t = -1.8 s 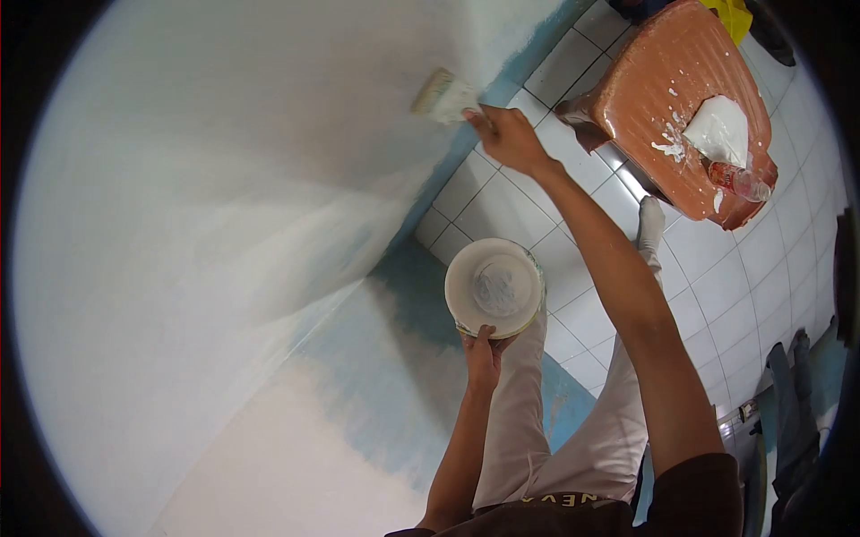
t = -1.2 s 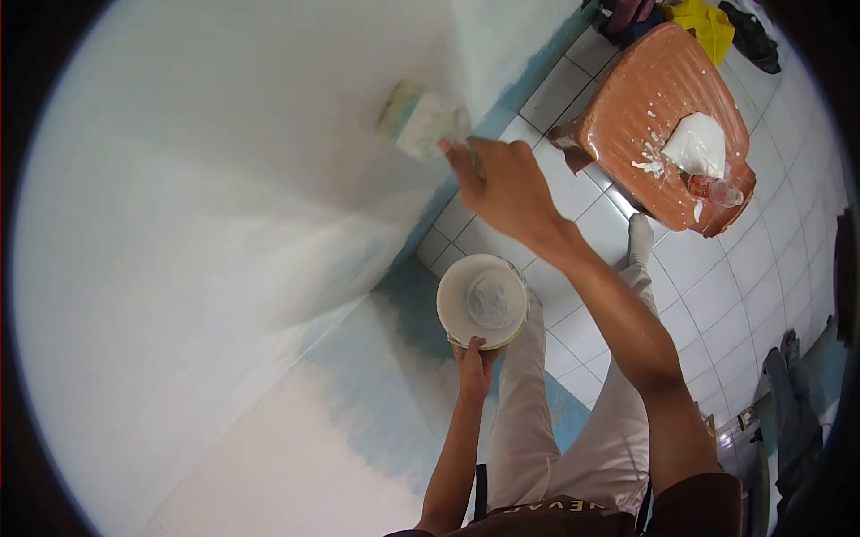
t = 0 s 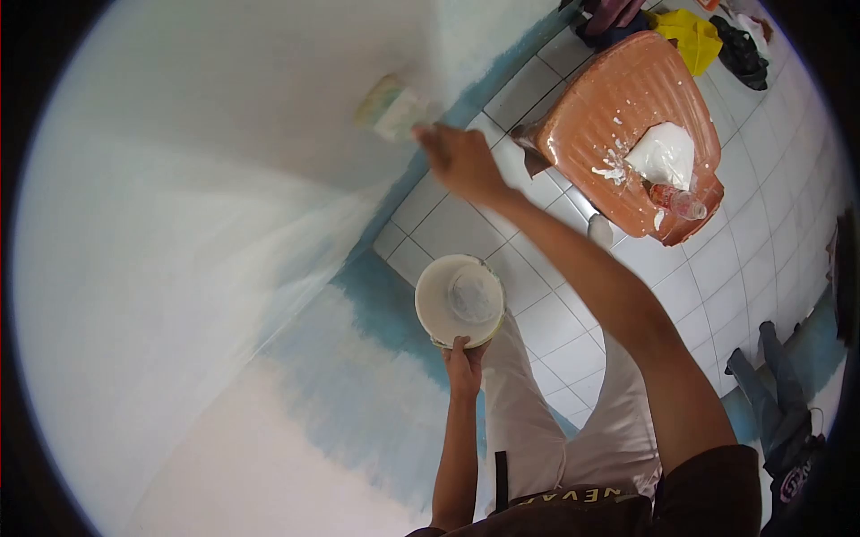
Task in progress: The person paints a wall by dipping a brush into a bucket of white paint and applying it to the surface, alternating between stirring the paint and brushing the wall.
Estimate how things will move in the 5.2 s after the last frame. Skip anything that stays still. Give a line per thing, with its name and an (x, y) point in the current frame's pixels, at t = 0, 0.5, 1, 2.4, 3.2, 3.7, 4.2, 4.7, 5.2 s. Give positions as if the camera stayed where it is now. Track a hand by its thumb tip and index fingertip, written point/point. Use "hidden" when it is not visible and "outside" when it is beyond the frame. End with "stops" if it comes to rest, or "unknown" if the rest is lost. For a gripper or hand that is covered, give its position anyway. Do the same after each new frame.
wide paintbrush: (398, 113) (422, 114) (433, 111) (436, 103) (429, 137) (405, 141) (394, 164) (442, 155) (359, 180)
small white paint bucket: (460, 302) (469, 301) (456, 304) (480, 294) (447, 307) (455, 311) (442, 319) (447, 323) (451, 325)
left hand: (468, 338)/(453, 321) (475, 338)/(463, 322) (463, 340)/(448, 322) (485, 333)/(473, 316) (452, 341)/(438, 326) (455, 346)/(439, 329) (439, 353)/(427, 334) (442, 355)/(436, 342) (446, 357)/(439, 342)
right hand: (416, 133)/(431, 146) (429, 127)/(450, 151) (445, 121)/(454, 133) (438, 120)/(454, 141) (434, 147)/(450, 164) (413, 155)/(426, 166) (402, 179)/(428, 202) (446, 164)/(461, 174) (377, 205)/(392, 207)

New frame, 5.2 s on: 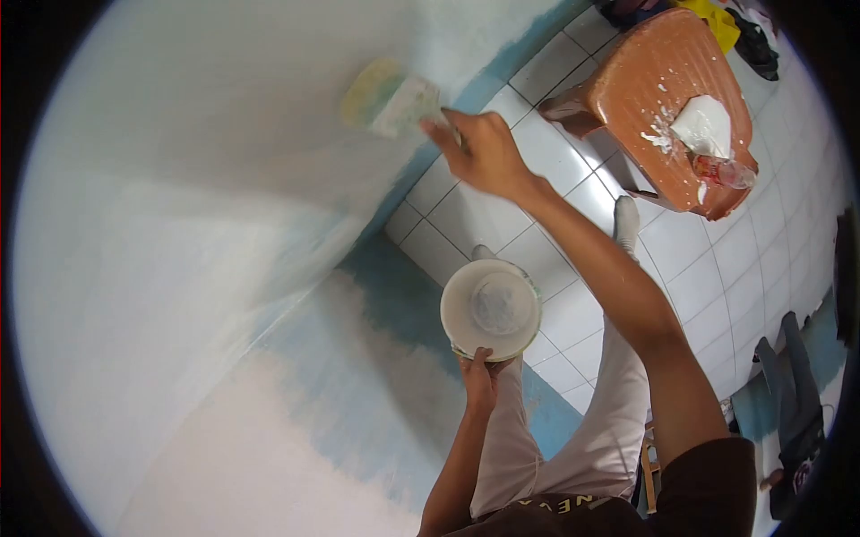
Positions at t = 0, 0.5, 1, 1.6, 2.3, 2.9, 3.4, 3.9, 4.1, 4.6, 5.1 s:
wide paintbrush: (402, 103) (473, 107) (528, 236) hidden outside outside outside outside outside outside outside
small white paint bucket: (492, 310) (489, 309) (509, 328) outside outside outside outside outside outside outside outside
left hand: (489, 349)/(477, 332) (489, 347)/(474, 332) (481, 379)/(457, 339) outside outside outside outside outside outside outside outside
right hand: (427, 134)/(441, 144) (479, 116)/(493, 128) (564, 300)/(566, 296) unknown

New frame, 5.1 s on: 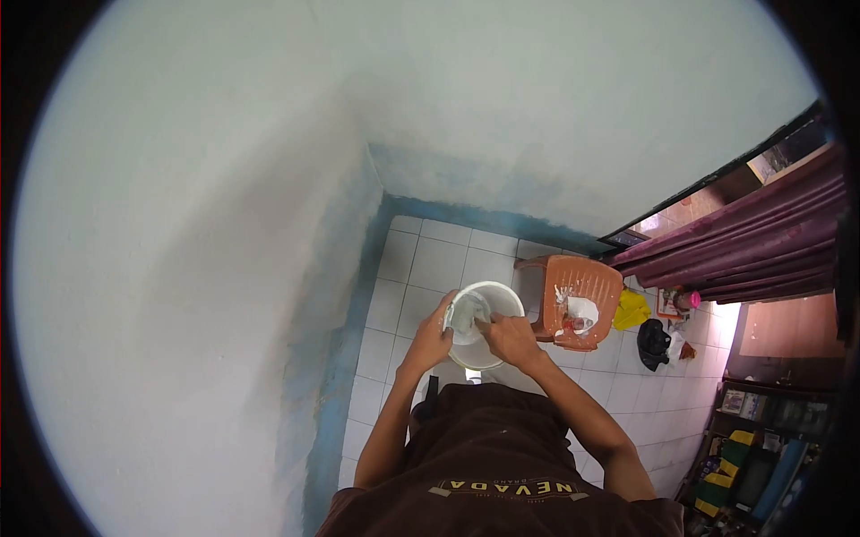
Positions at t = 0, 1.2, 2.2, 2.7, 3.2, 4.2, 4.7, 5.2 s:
wide paintbrush: (469, 317) (542, 280) (575, 200) (552, 220) (572, 196) (548, 208) (553, 204) (541, 228)
small white paint bucket: (485, 324) (553, 269) (502, 239) (492, 233) (499, 262) (465, 253) (462, 254) (479, 246)
left hand: (446, 330)/(452, 293) (525, 280)/(526, 247) (494, 242)/(486, 223) (485, 235)/(475, 218) (494, 266)/(480, 250) (457, 259)/(448, 240) (458, 263)/(445, 246) (477, 255)/(463, 235)
right hand: (491, 332)/(482, 325) (554, 296)/(555, 298) (577, 208)/(573, 215) (553, 224)/(547, 232) (573, 207)/(565, 215) (550, 212)/(543, 218) (552, 212)/(545, 223) (543, 229)/(538, 235)

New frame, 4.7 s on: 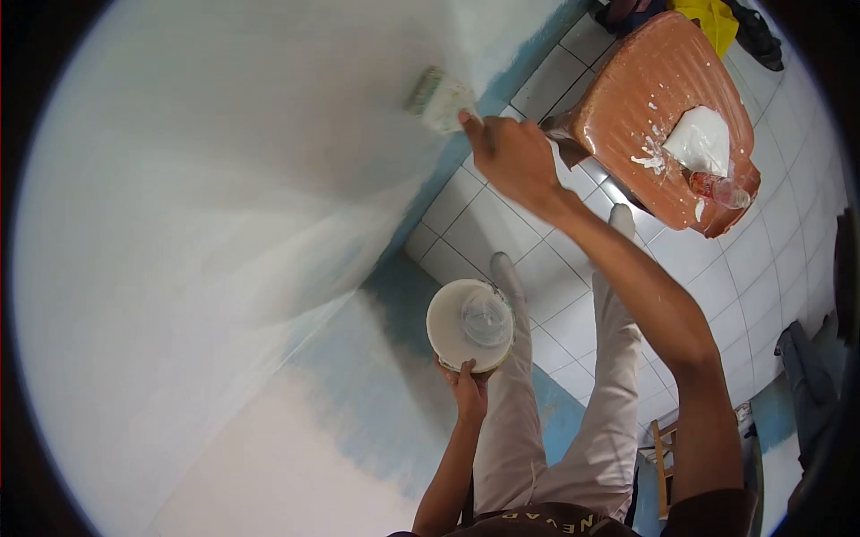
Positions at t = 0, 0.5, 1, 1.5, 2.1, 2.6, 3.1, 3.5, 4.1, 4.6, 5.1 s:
wide paintbrush: (447, 105) (503, 106) (420, 57) (488, 73) (500, 78) (456, 55) (500, 73) (468, 38) (468, 30) (524, 80) (462, 45)
small white paint bucket: (470, 326) (471, 303) (475, 299) (468, 308) (493, 296) (529, 301) (531, 290) (527, 304) (535, 293) (501, 292) (521, 277)
left hand: (477, 363)/(444, 348) (480, 340)/(438, 325) (484, 340)/(443, 324) (480, 351)/(437, 332) (489, 337)/(449, 313) (513, 341)/(475, 309) (527, 330)/(489, 308) (534, 342)/(511, 328) (538, 334)/(520, 316) (505, 330)/(487, 315) (523, 317)/(503, 302)
right hand: (470, 128)/(493, 150) (507, 108)/(517, 117) (454, 78)/(470, 85) (504, 91)/(511, 98) (520, 95)/(521, 97) (492, 76)/(509, 96) (505, 84)/(513, 94) (492, 55)/(501, 68) (499, 55)/(515, 81) (529, 90)/(534, 100) (499, 70)/(499, 79)

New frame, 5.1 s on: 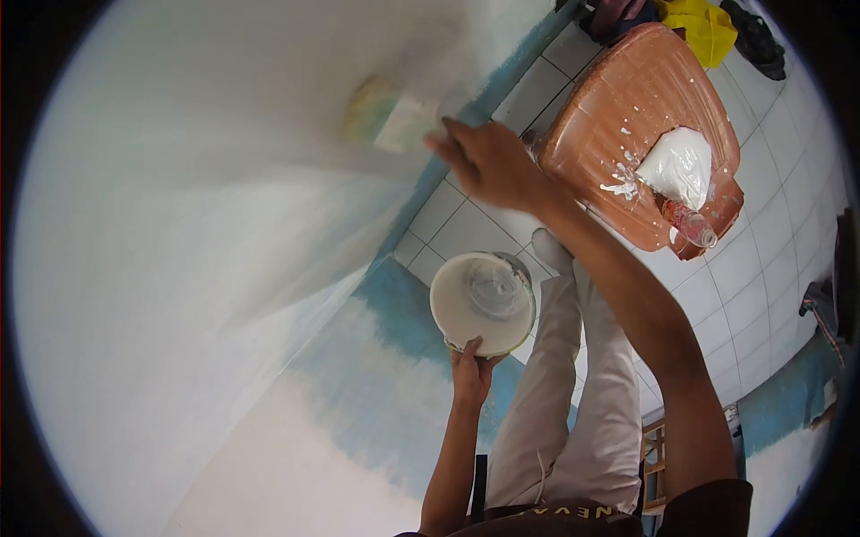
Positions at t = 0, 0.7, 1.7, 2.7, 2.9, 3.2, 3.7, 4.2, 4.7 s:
wide paintbrush: (402, 122) (417, 123) (345, 115) (494, 101) (506, 167) (630, 340) hidden outside outside
small white paint bucket: (482, 303) (480, 301) (474, 310) (474, 319) (487, 321) (485, 361) outside outside outside
left hand: (481, 341)/(468, 324) (481, 338)/(466, 321) (474, 354)/(456, 331) (480, 364)/(463, 340) (486, 367)/(466, 345) (466, 410)/(436, 377) outside outside outside
right hand: (433, 149)/(441, 148) (436, 147)/(460, 166) (381, 141)/(418, 157) (496, 110)/(508, 117) (524, 195)/(539, 216) (645, 371)/(647, 387) unknown

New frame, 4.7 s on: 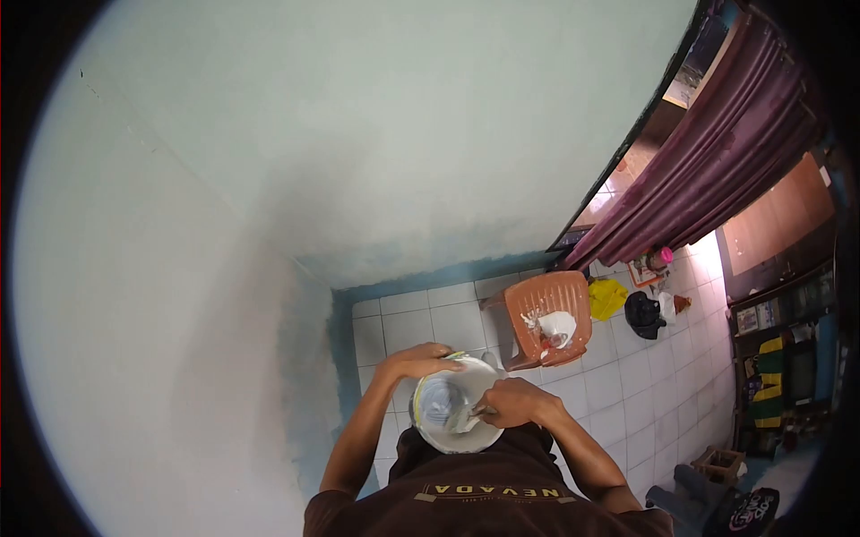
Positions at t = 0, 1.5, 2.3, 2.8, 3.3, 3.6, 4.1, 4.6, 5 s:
wide paintbrush: (465, 418) (449, 381) (439, 398) (443, 394) (444, 395) (453, 392) (476, 387) (526, 336) (550, 319)
small white paint bucket: (457, 403) (468, 396) (458, 392) (461, 400) (458, 406) (467, 402) (494, 384) (532, 345) (537, 323)
left hand: (457, 370)/(459, 360) (509, 348)/(508, 367) (499, 348)/(504, 357) (497, 357)/(505, 363) (498, 360)/(505, 366) (500, 354)/(508, 360) (521, 335)/(530, 343) (545, 304)/(555, 304) (563, 280)/(564, 293)
right hand: (489, 420)/(479, 411) (475, 397)/(464, 386) (470, 403)/(466, 393) (452, 411)/(444, 397) (473, 410)/(469, 404) (482, 408)/(481, 405) (500, 399)/(490, 393) (551, 348)/(542, 345) (574, 322)/(567, 319)

